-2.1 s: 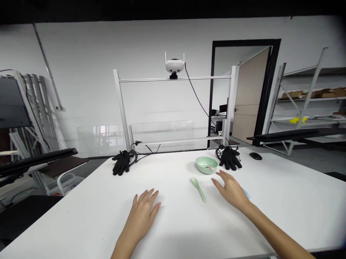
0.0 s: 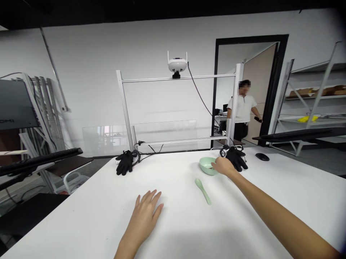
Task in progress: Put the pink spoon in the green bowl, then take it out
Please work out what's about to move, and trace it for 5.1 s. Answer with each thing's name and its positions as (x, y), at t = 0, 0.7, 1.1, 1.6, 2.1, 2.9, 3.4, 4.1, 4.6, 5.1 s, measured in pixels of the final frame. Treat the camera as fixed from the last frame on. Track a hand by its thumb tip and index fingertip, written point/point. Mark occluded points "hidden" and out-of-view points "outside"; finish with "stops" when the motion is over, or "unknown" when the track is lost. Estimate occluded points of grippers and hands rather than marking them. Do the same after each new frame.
pink spoon: (212, 168) (212, 168) (211, 168) (208, 184) (208, 188) stops
green spoon: (203, 191) (203, 191) (203, 191) (203, 191) (203, 191) (203, 191) (204, 190) (212, 183) (223, 188) (223, 188)

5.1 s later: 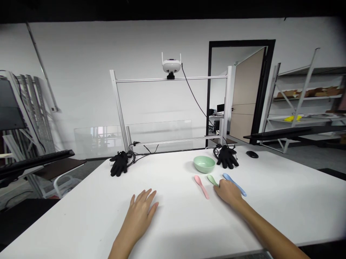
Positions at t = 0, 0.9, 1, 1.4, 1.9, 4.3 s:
right hand: (217, 186)/(221, 190) (204, 187)/(206, 178) (204, 188)/(206, 179) (204, 189)/(206, 179) (207, 187)/(208, 177) unknown

